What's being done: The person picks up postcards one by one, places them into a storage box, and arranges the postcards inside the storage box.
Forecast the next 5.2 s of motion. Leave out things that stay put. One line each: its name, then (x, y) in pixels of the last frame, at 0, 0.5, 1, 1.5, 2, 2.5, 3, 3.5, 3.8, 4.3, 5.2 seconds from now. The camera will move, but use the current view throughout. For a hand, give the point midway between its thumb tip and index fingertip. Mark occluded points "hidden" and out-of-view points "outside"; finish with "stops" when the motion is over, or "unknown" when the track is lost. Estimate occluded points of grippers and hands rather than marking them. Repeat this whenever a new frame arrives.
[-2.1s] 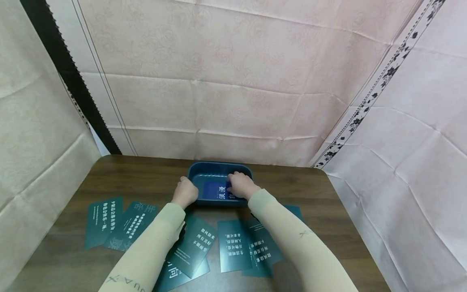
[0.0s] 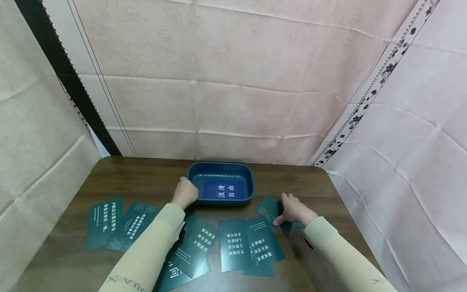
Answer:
green postcard with line drawing: (277, 214) (277, 214) (278, 213) (277, 212) (284, 213) (284, 210) (284, 202) (284, 190) (282, 181) (264, 167) (230, 175)
right hand: (275, 211) (275, 212) (276, 211) (278, 209) (286, 206) (288, 200) (289, 192) (289, 181) (289, 174) (274, 162) (238, 169)

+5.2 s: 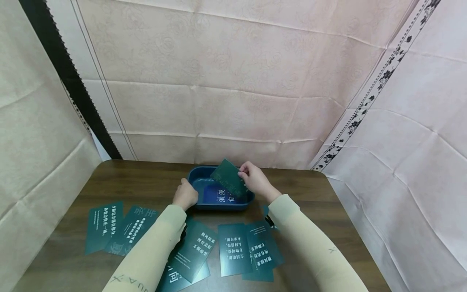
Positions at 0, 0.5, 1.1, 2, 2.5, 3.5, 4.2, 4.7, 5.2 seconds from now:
green postcard with line drawing: (230, 178) (229, 186) (226, 189) stops
teal postcard with small text and drawing: (267, 212) (267, 212) (267, 212) (267, 212) (267, 212) (267, 212) (284, 219) stops
right hand: (238, 173) (233, 180) (229, 182) (226, 187) (227, 188) (255, 182) (278, 204) (280, 210) (280, 212)

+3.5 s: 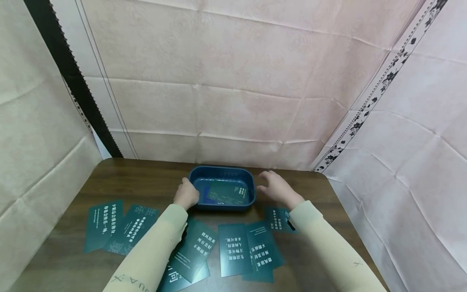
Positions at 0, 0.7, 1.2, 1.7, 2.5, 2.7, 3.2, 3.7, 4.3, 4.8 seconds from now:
right hand: (256, 182) (279, 205) (281, 211) (280, 213) (281, 214) (281, 215) (280, 214) (281, 214) (284, 215) (292, 210)

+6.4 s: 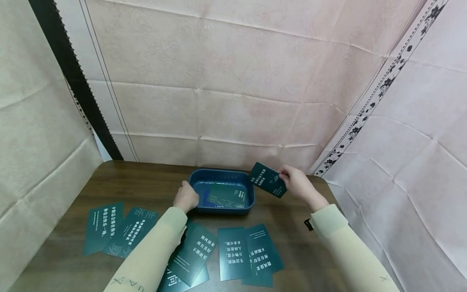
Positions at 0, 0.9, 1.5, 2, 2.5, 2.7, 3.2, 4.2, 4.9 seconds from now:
teal postcard with small text and drawing: (269, 180) (227, 187) (224, 196) stops
right hand: (277, 176) (234, 180) (229, 188) (226, 192) (228, 193) (228, 193) (228, 194) (241, 187) (258, 203)

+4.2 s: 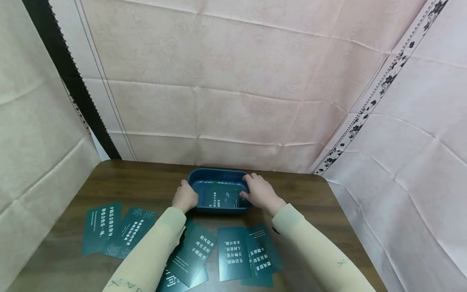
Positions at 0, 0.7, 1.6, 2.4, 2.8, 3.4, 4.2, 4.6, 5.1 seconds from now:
teal postcard with three bold text lines: (263, 249) (263, 249) (263, 250) (262, 250) (262, 251) (270, 246) (276, 239) (277, 233) (271, 218)
right hand: (240, 187) (258, 202) (252, 236) (253, 236) (254, 236) (265, 230) (278, 217) (282, 212) (281, 200)

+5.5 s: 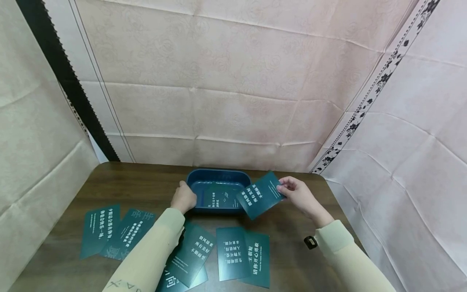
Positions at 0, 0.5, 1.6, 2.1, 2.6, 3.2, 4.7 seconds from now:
teal postcard with three bold text lines: (260, 195) (244, 189) (223, 192) stops
right hand: (276, 186) (259, 181) (234, 185) (232, 191) (230, 192) (230, 186) (245, 227)

